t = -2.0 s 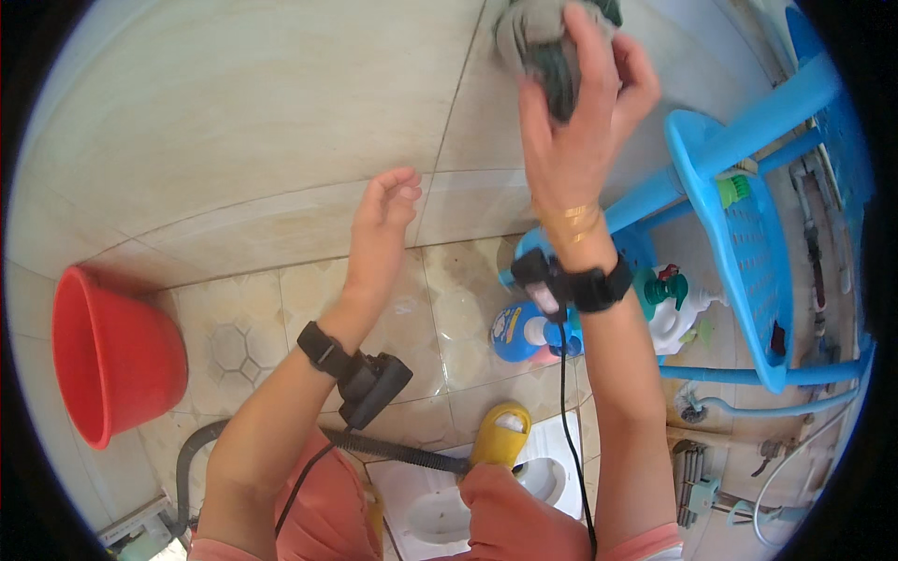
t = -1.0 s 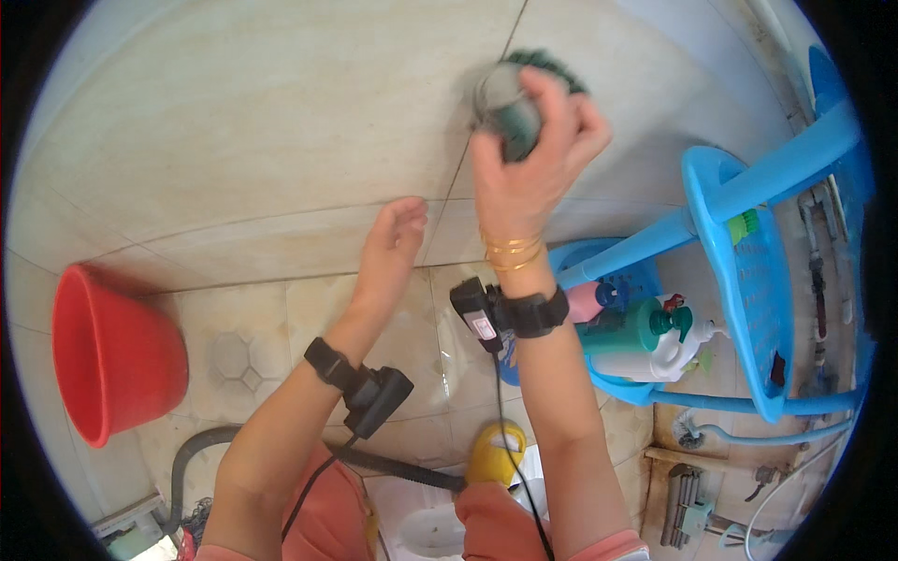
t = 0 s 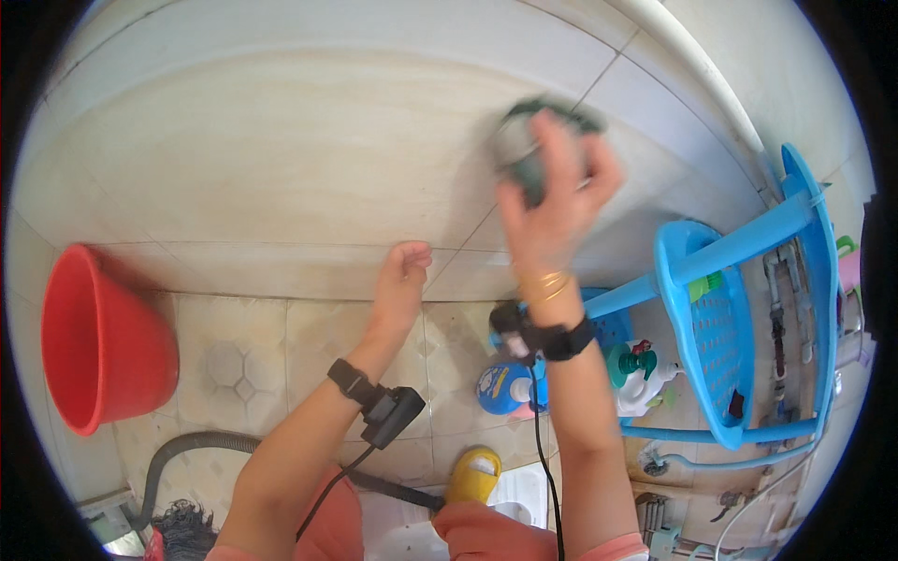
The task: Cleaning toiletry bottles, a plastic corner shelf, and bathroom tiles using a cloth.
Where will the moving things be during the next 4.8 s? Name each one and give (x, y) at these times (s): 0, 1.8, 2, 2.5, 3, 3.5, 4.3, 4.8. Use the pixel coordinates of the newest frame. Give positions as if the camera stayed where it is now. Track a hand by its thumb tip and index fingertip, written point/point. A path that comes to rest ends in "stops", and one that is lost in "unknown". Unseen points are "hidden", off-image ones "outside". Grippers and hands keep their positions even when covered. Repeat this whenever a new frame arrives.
green and grey cloth: (540, 144) (478, 263) (508, 277) (505, 292) (503, 249) (478, 180) (391, 243) (396, 229)
left hand: (416, 269)/(423, 249) (425, 284)/(426, 274) (425, 290)/(429, 280) (417, 292)/(417, 288) (426, 299)/(427, 290) (403, 289)/(412, 283) (403, 284)/(409, 274) (401, 279)/(407, 274)
right hand: (501, 198)/(515, 138) (467, 280)/(492, 259) (504, 281)/(531, 285) (506, 289)/(522, 293) (478, 249)/(520, 243) (456, 216)/(462, 182) (397, 258)/(377, 238) (412, 251)/(385, 224)

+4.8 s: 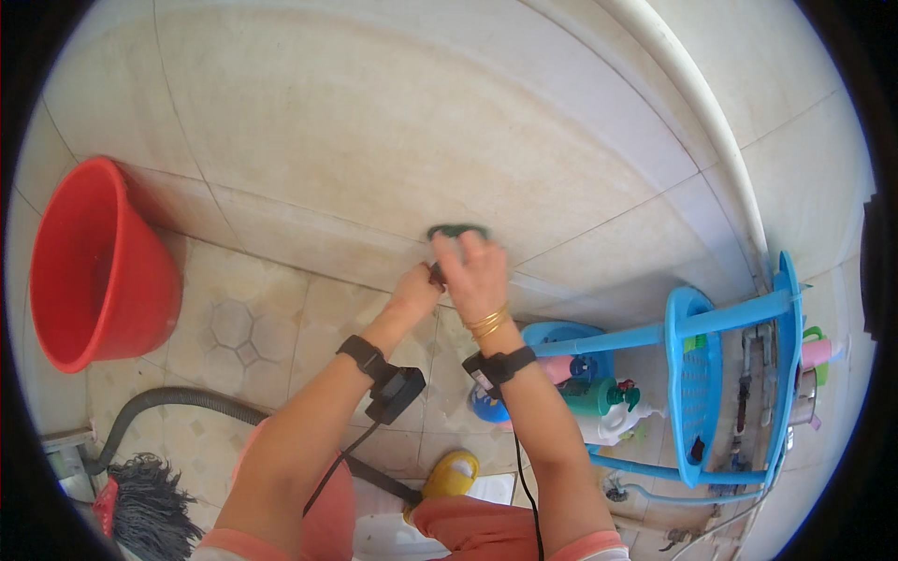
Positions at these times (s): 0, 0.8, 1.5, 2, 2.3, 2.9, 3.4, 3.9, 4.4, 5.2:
green and grey cloth: (456, 238) (543, 168) (304, 31) (395, 85) (418, 83) outside outside (303, 5) outside outside
left hand: (432, 281)/(436, 278) (427, 276)/(436, 271) (413, 242)/(419, 243) (383, 177)/(378, 146) (466, 210)/(422, 114) (367, 92)/(299, 5) (379, 106)/(339, 29) (333, 147)/(259, 72) (255, 108)/(189, 35) (347, 17)/outside
right hand: (462, 260)/(451, 232) (529, 187)/(544, 139) (319, 66)/(288, 20) (416, 115)/(389, 53) (433, 136)/(422, 70) (399, 10)/outside outside (307, 40)/outside (240, 36)/(200, 2) unknown

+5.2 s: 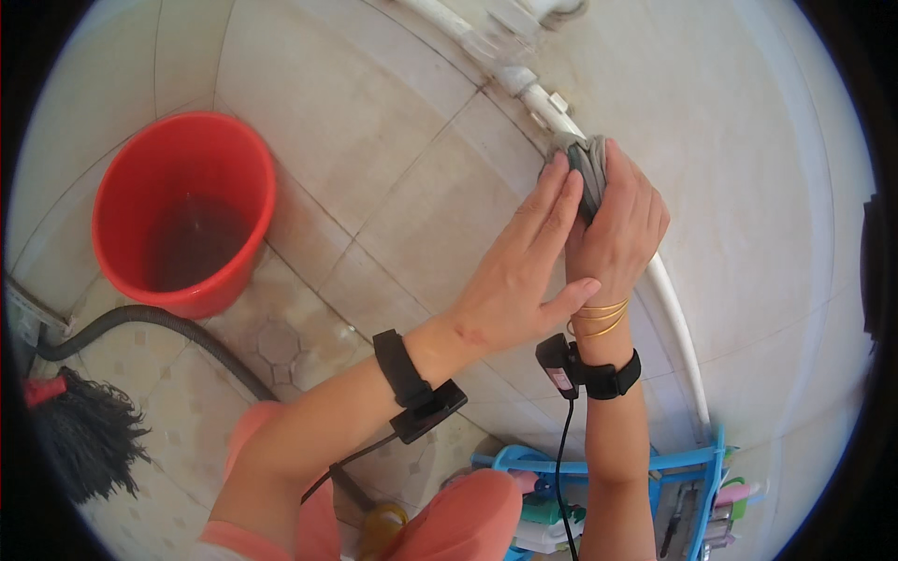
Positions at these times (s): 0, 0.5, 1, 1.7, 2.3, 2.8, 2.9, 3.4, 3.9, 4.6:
green and grey cloth: (579, 168) (547, 147) (515, 225) (467, 132) (468, 127) (486, 165) (439, 125) (486, 197) (483, 247) (478, 289)
left hand: (596, 288)/(577, 174) (580, 269)/(529, 159) (529, 278)/(488, 203) (459, 150)/(451, 102) (457, 146)/(457, 98) (476, 175)/(468, 134) (436, 130)/(423, 91) (467, 205)/(471, 159) (467, 253)/(467, 210) (481, 297)/(504, 276)
right hand: (582, 179)/(611, 145) (551, 167)/(566, 128) (506, 282)/(521, 241) (565, 192)/(599, 151) (560, 196)/(601, 152) (541, 199)/(588, 153) (540, 203)/(588, 155) (551, 198)/(601, 152) (554, 197)/(600, 151) (509, 322)/(501, 295)

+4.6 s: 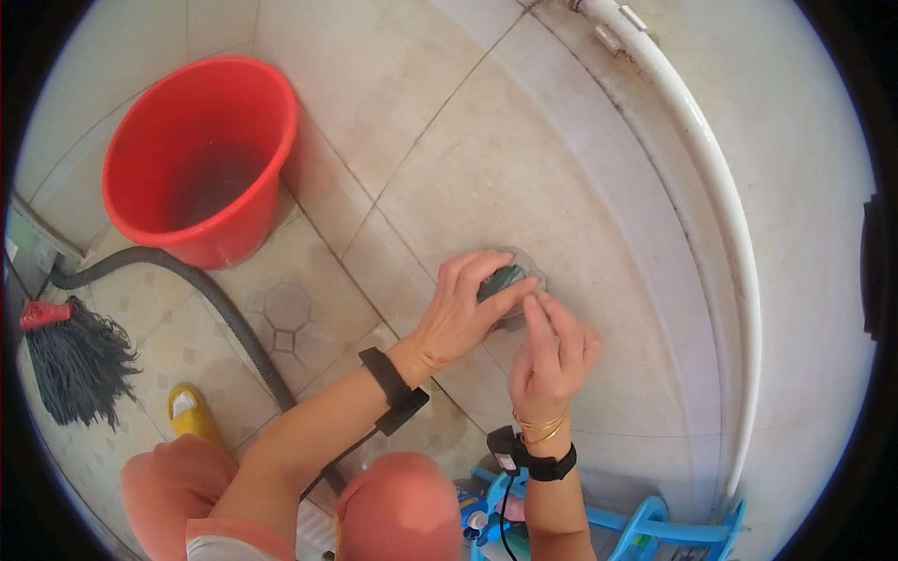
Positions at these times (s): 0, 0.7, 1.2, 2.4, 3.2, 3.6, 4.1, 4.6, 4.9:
green and grey cloth: (511, 286) (576, 216) (471, 208) (402, 69) (488, 68) (396, 223) (395, 155) (553, 241) (557, 306)
left hand: (514, 297)/(545, 275) (548, 246)/(579, 207) (468, 233)/(460, 189) (416, 93)/(389, 61) (471, 108)/(450, 70) (412, 249)/(384, 222) (426, 198)/(391, 162) (528, 273)/(547, 237) (537, 323)/(561, 296)
right hand: (541, 336)/(537, 299) (533, 290)/(558, 244) (458, 270)/(460, 225) (396, 129)/(390, 81) (445, 158)/(440, 89) (397, 274)/(391, 236) (403, 230)/(397, 178) (511, 323)/(525, 274) (519, 361)/(539, 322)

